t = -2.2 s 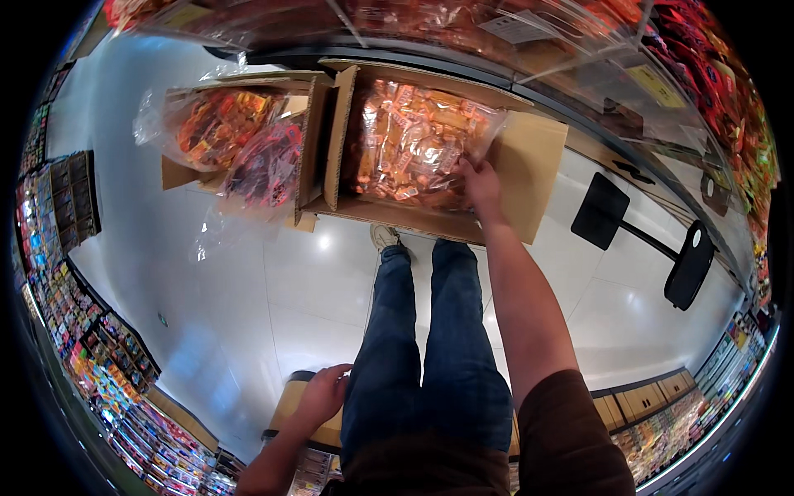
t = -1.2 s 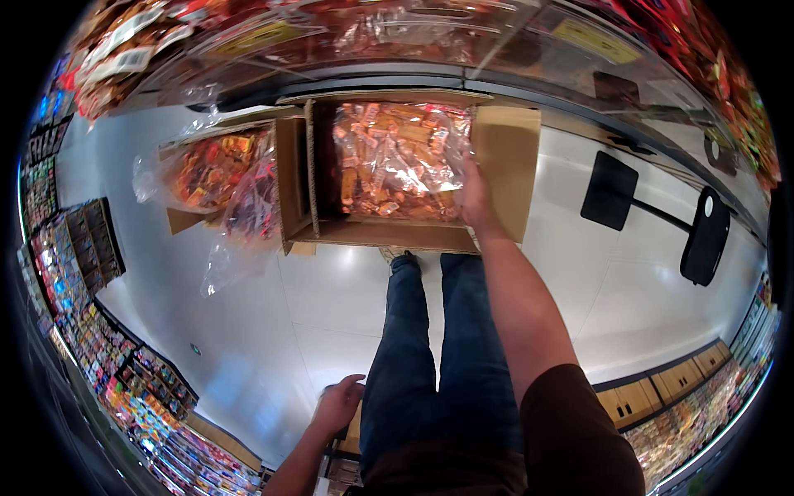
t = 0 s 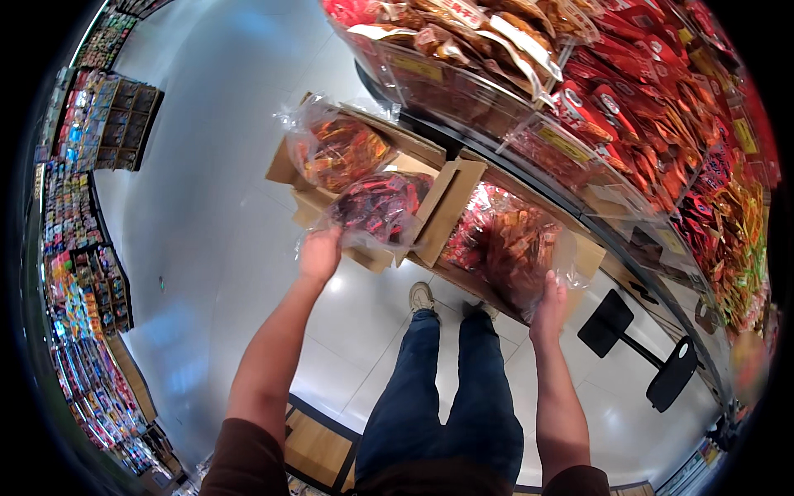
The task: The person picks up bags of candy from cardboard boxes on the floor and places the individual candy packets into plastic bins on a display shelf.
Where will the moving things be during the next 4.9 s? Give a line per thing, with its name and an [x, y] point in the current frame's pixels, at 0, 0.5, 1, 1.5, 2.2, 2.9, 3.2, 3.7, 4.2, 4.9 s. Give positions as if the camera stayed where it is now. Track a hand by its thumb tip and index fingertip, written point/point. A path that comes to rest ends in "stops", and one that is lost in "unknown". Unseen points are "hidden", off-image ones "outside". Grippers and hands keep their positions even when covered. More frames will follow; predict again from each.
clear bag of orange candy packets: [521, 250] [525, 251] [518, 250] [534, 260] [531, 262] [531, 263] [540, 265] [543, 251] [507, 239] [492, 237]
clear bag of pink and dark red candy packets: [376, 207] [394, 179] [380, 176] [397, 189] stops
left hand: [336, 242]/[337, 232] [353, 174]/[350, 178] [344, 165]/[338, 173] [363, 211]/[348, 198] [344, 292]/[329, 256] [360, 387]/[337, 353] [358, 389]/[339, 358] [335, 380]/[320, 354] [326, 316]/[322, 294] [364, 305]/[359, 282]
right hand: [552, 272]/[542, 273] [531, 271]/[522, 275] [519, 270]/[520, 278] [528, 304]/[552, 281] [555, 320]/[556, 316] [551, 315]/[553, 313] [572, 312]/[571, 312] [562, 287]/[560, 284] [483, 273]/[485, 271] [452, 260]/[456, 261]

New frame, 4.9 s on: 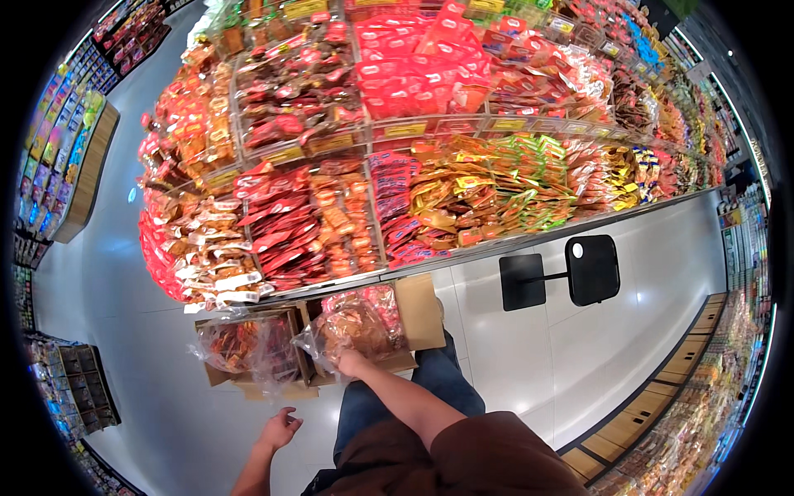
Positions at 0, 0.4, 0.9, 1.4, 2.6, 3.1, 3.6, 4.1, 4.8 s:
left hand: [300, 423]/[291, 413] [333, 409]/[323, 401] [360, 397]/[348, 389] [364, 415]/[353, 407] [361, 410]/[350, 402] [355, 402]/[345, 394] [355, 403]/[343, 394] [365, 410]/[352, 404] [370, 413]/[357, 407]
right hand: [333, 366]/[339, 363] [426, 332]/[428, 335] [492, 268]/[492, 261] [449, 197]/[444, 196] [446, 192]/[451, 190] [440, 188]/[436, 186] [438, 185]/[437, 183] [447, 182]/[448, 179] [403, 201]/[398, 194]

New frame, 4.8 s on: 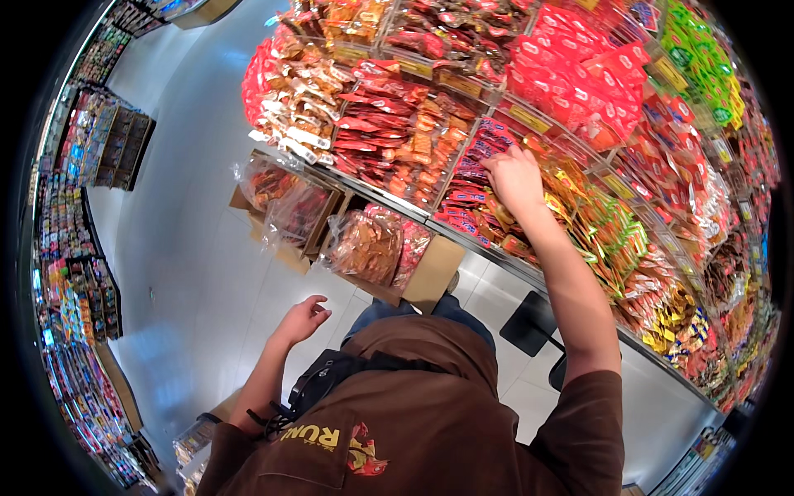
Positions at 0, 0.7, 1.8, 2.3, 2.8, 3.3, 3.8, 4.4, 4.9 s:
clear bag of orange candy packets: [365, 246] [365, 246] [364, 246] [372, 248] [371, 247] [369, 234] [381, 266] [397, 299] [385, 283]
left hand: [329, 314]/[323, 302] [303, 295]/[302, 284] [330, 270]/[326, 253] [336, 263]/[330, 257] [353, 271]/[351, 269] [355, 275]/[361, 269] [360, 323]/[362, 319] [344, 343]/[347, 338] [305, 285]/[319, 281]
right hand: [490, 174]/[490, 166] [487, 256]/[500, 256] [468, 313]/[474, 300] [458, 367]/[459, 357] [456, 356]/[453, 348] [435, 311]/[433, 301] [374, 265]/[353, 259] [447, 310]/[450, 308] [421, 332]/[428, 336]

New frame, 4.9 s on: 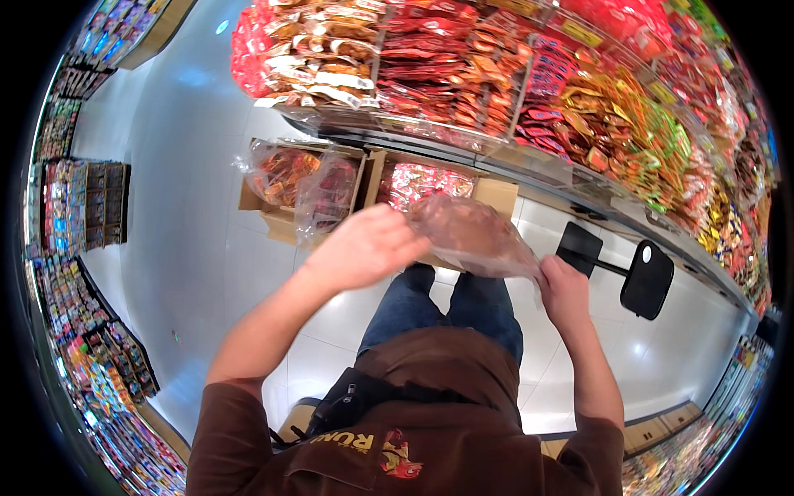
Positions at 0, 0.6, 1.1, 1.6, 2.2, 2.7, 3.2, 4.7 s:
clear bag of orange candy packets: [469, 233] [425, 223] [431, 224] stops
left hand: [400, 255]/[419, 243] [367, 242]/[378, 239] [381, 245]/[385, 240] [362, 235]/[364, 232] [363, 253]/[370, 249] [367, 246]/[370, 240] [363, 252]/[358, 249] [450, 257]/[447, 273]
right hand: [536, 274]/[547, 275] [466, 258]/[468, 257] [486, 270]/[489, 268] [495, 266]/[496, 261] [497, 280]/[494, 276] [482, 268]/[486, 261] [476, 270]/[477, 268] [453, 266]/[461, 268]

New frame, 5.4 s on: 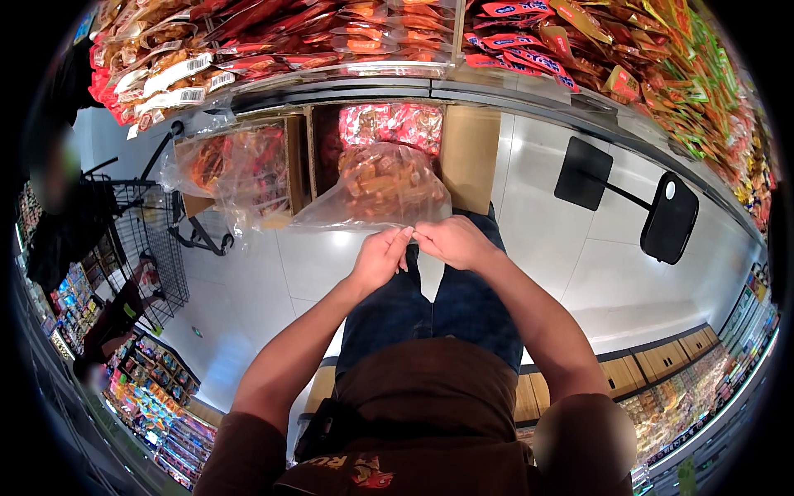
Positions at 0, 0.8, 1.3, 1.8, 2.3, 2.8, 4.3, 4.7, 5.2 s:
clear bag of orange candy packets: [385, 188] [366, 168] [395, 173] [390, 174] [391, 178] [394, 176] [398, 178] stops
left hand: [408, 232]/[406, 253] [382, 230]/[373, 236] [367, 215]/[374, 217] [348, 198]/[366, 197] [443, 215]/[438, 216] [444, 218]/[440, 230] [436, 237]/[436, 245] [433, 216]/[441, 218] [452, 217]/[443, 212]
right hand: [420, 240]/[430, 239] [424, 204]/[427, 209] [447, 196]/[455, 206] [442, 203]/[445, 201] [439, 204]/[438, 207] [440, 203]/[442, 206] [452, 197]/[456, 202] [456, 210]/[461, 211] [460, 217]/[459, 215]

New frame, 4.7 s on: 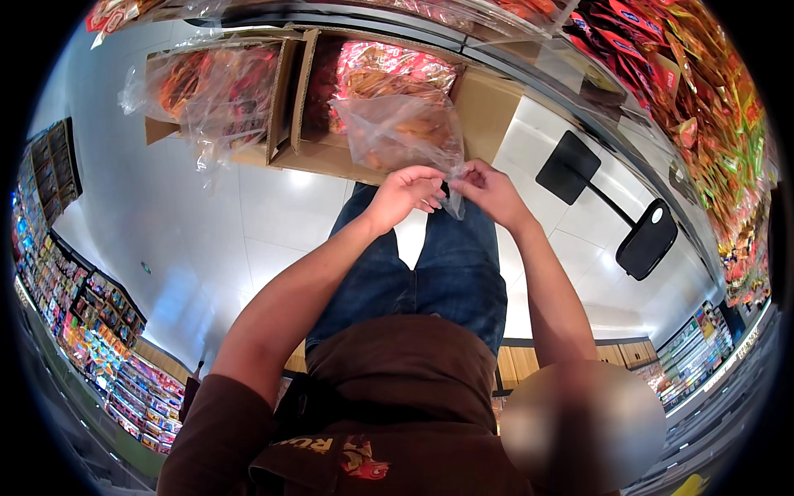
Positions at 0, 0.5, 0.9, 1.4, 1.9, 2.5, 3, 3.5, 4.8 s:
left hand: [433, 182]/[440, 185] [449, 185]/[440, 178] [441, 182]/[438, 180] [436, 189]/[423, 192] [427, 200]/[414, 203] [423, 196]/[411, 192] [429, 175]/[418, 166] [437, 183]/[416, 179] [442, 183]/[431, 176]
right hand: [459, 181]/[462, 182] [462, 189]/[460, 187] [462, 184]/[457, 168] [462, 180]/[457, 177] [469, 180]/[460, 177] [437, 191]/[434, 180] [430, 177]/[436, 169] [433, 174]/[439, 170] [441, 184]/[440, 179]

